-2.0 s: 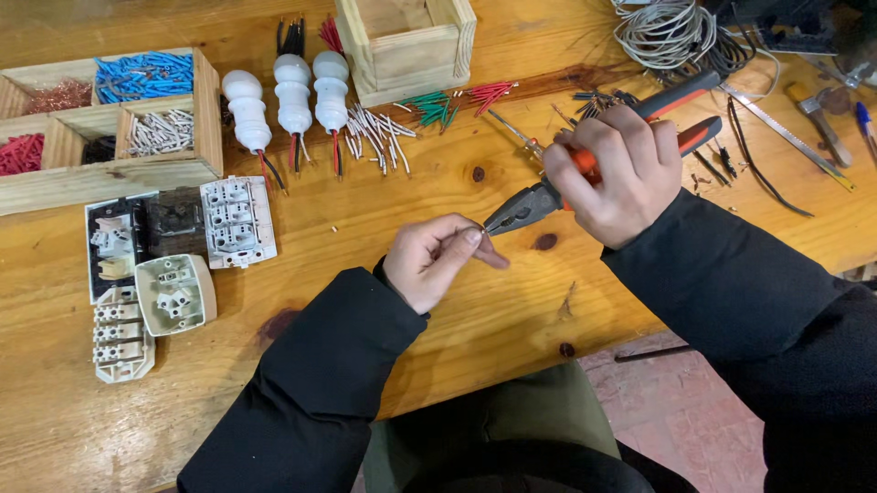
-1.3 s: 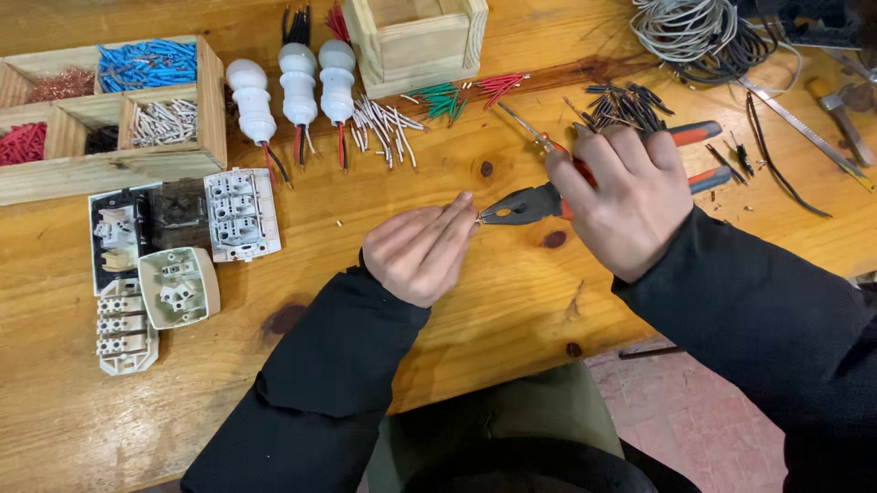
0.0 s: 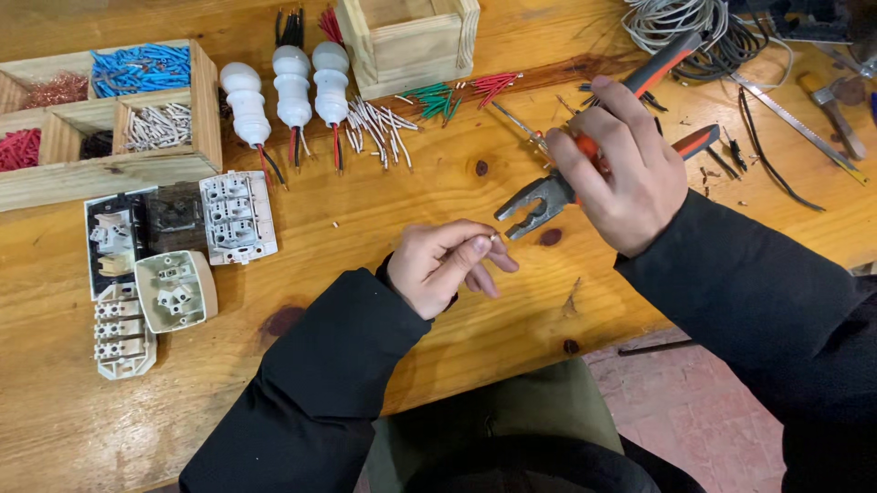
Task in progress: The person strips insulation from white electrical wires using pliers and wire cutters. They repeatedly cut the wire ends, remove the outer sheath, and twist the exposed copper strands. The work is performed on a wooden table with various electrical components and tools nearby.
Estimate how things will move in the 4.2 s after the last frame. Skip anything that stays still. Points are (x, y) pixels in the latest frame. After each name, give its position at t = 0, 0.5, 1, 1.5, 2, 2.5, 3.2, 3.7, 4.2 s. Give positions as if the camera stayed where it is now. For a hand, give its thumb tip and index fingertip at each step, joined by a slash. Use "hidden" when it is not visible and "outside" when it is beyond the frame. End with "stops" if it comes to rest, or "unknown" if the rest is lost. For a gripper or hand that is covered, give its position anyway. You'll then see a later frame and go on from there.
orange and grey combination pliers: (596, 162) (594, 172) (589, 178) (583, 215) (604, 159) (594, 162) (596, 168) (587, 177) (584, 173)
short white wire with black connector: (489, 240) (493, 247) (485, 231) (483, 225) (489, 238) (475, 274) (491, 250) (480, 229) (480, 221)
left hand: (484, 241)/(504, 251) (490, 249)/(501, 256) (482, 236)/(483, 227) (478, 229)/(490, 221) (484, 240)/(501, 252) (489, 249)/(504, 269) (489, 248)/(503, 267) (475, 227)/(478, 228) (481, 225)/(488, 218)
right hand: (559, 134)/(555, 132) (561, 142)/(553, 150) (555, 151)/(561, 160) (576, 207)/(552, 195) (570, 125)/(564, 131) (551, 135)/(547, 144) (556, 140)/(552, 152) (555, 146)/(557, 157) (585, 150)/(558, 143)

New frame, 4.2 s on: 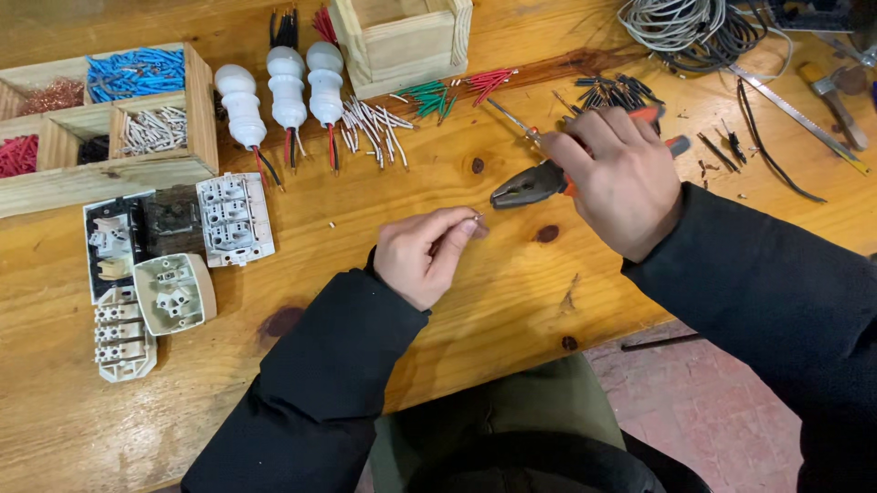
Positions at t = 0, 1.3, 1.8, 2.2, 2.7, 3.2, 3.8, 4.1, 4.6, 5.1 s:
orange and grey combination pliers: (578, 168) (563, 175) (569, 170) (573, 150) (576, 158) (568, 180) (575, 173) (579, 142) (578, 155) (580, 171)
left hand: (476, 222)/(483, 216) (462, 218)/(459, 210) (463, 218)/(472, 213) (473, 230)/(486, 237) (475, 233)/(486, 242) (466, 222)/(467, 213) (470, 223)/(476, 220) (472, 229)/(485, 234) (475, 231)/(479, 237) (471, 227)/(474, 219)
right hand: (579, 146)/(552, 139) (561, 156)/(540, 156) (560, 157)/(530, 156) (544, 124)/(533, 126) (563, 126)/(539, 138) (566, 166)/(553, 171) (566, 168)/(540, 151) (553, 111)/(542, 122) (562, 122)/(549, 139) (529, 135)/(551, 146)

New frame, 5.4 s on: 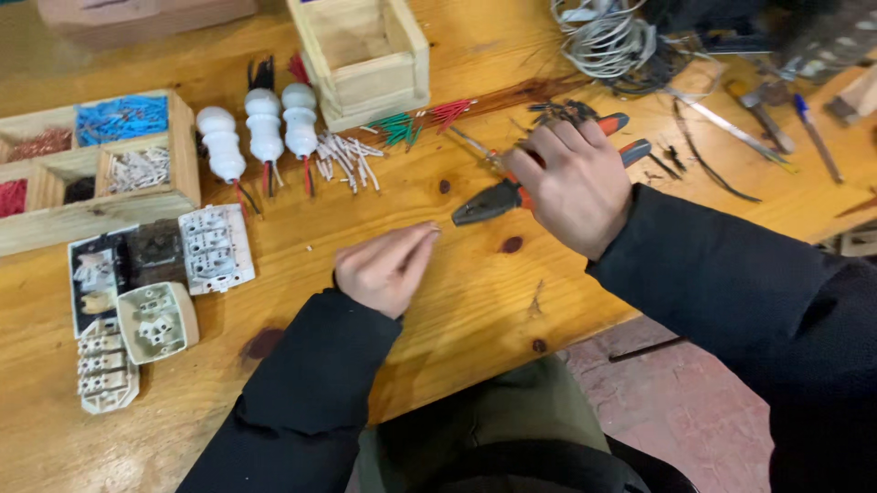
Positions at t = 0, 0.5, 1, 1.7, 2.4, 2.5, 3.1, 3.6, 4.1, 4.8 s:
orange and grey combination pliers: (537, 182) (668, 177) (659, 194) (661, 180) stops
orange-handled cutting shears: hidden (557, 185) (557, 185) (557, 185) (560, 176) (547, 173) (483, 155) (480, 223) (480, 231) (478, 231)
short white wire with black connector: (434, 229) (432, 232) (417, 235) (451, 238) (436, 216) (433, 215) (398, 181) (417, 203) (425, 207) (417, 187)
left hand: (431, 232)/(438, 223) (436, 235)/(449, 215) (436, 228)/(439, 215) (454, 226)/(462, 214) (454, 211)/(452, 205) (450, 209)/(448, 209) (408, 191)/(405, 180) (433, 208)/(425, 196) (434, 212)/(433, 204) (428, 201)/(426, 191)
right hand: (526, 160)/(519, 162) (645, 198)/(666, 148) (640, 208)/(658, 170) (633, 185)/(664, 151) (551, 201)/(571, 168) (550, 187)/(555, 155) (488, 166)/(458, 160) (460, 226)/(445, 186) (457, 229)/(449, 203) (464, 230)/(448, 206)

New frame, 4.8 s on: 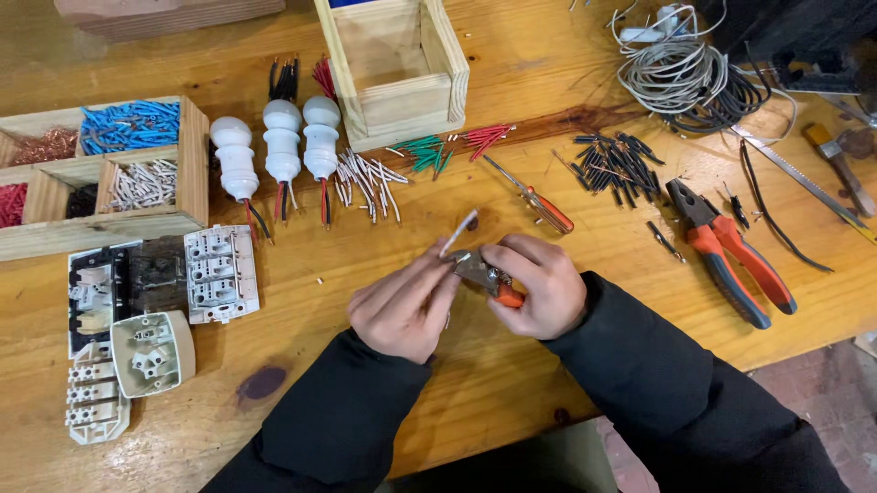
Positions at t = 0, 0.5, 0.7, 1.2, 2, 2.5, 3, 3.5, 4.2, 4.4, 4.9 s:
orange-handled cutting shears: (510, 290) (522, 284) (527, 286) (529, 289) (517, 296) (513, 300) (512, 301) (518, 299) (508, 284) stops
short white wire with black connector: (447, 249) (465, 264) (468, 264) (471, 275) (450, 270) (457, 285) (459, 288) (461, 304) (452, 277) (454, 278) (452, 285)
left hand: (457, 265)/(457, 256) (461, 270)/(471, 265) (467, 271)/(479, 263) (467, 280)/(483, 280) (459, 282)/(467, 279) (455, 277)/(461, 271) (440, 268)/(462, 266) (445, 287)/(458, 303) (437, 259)/(444, 255) (443, 262)/(441, 261) (448, 272)/(450, 259)
right hand: (493, 286)/(477, 259) (506, 263)/(485, 255) (510, 265)/(492, 258) (506, 271)/(489, 263) (488, 283)/(482, 268) (486, 282)/(480, 271) (492, 288)/(474, 268) (485, 283)/(477, 272) stops

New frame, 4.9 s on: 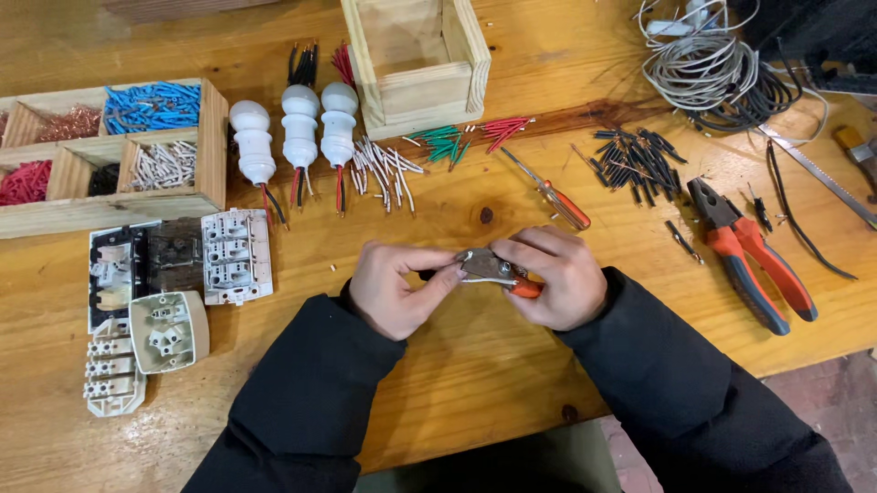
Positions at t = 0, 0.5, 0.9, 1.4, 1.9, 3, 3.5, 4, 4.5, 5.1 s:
orange-handled cutting shears: (526, 285) (527, 277) (546, 265) (527, 276) (525, 276) (547, 275) (537, 273) (547, 282) (563, 271) (592, 236)
short white wire with black connector: (467, 279) (470, 264) (447, 227) (471, 234) (456, 251) (480, 253) (470, 245) (481, 277) (481, 278) (488, 261)
left hand: (464, 266)/(467, 253) (455, 251)/(458, 239) (439, 229)/(438, 222) (460, 247)/(458, 239) (465, 248)/(458, 241) (478, 264)/(488, 264) (462, 256)/(467, 251) (474, 267)/(485, 272) (472, 268)/(487, 272) (481, 258)/(491, 270)
right hand: (504, 274)/(487, 252) (503, 267)/(494, 238) (523, 257)/(520, 224) (506, 266)/(500, 237) (510, 276)/(491, 242) (522, 259)/(506, 247) (521, 256)/(502, 240) (525, 271)/(502, 249) (518, 272)/(522, 265) (589, 215)/(570, 208)

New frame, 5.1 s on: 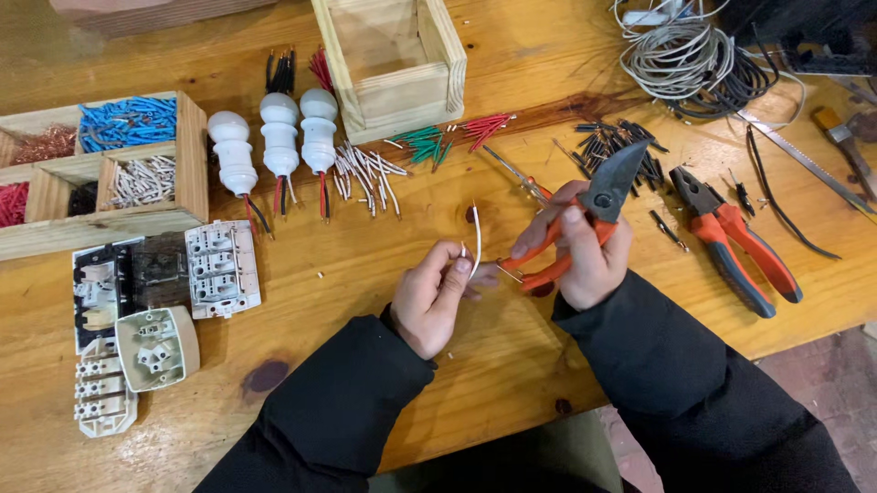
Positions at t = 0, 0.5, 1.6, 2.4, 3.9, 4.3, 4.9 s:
orange and grey combination pliers: (725, 233) (725, 233) (725, 233) (725, 238) (607, 282) (605, 300) (630, 264)
orange-handled cutting shears: (575, 230) (566, 225) (592, 246) (597, 234) stops
short white wire with black connector: (474, 260) (482, 260) (512, 273) (480, 245) (479, 286) (485, 299) (471, 294)
left hand: (467, 258)/(478, 269) (465, 263)/(475, 271) (508, 287)/(514, 279) (476, 258)/(481, 245) (497, 294)/(494, 286) (498, 305)/(498, 303) (487, 291)/(492, 317)
right hand: (569, 211)/(551, 204) (558, 207)/(541, 195) (586, 259)/(617, 231) (693, 258)/(706, 221) (591, 246)/(580, 250) (576, 327)/(608, 312) (608, 241)/(590, 222)

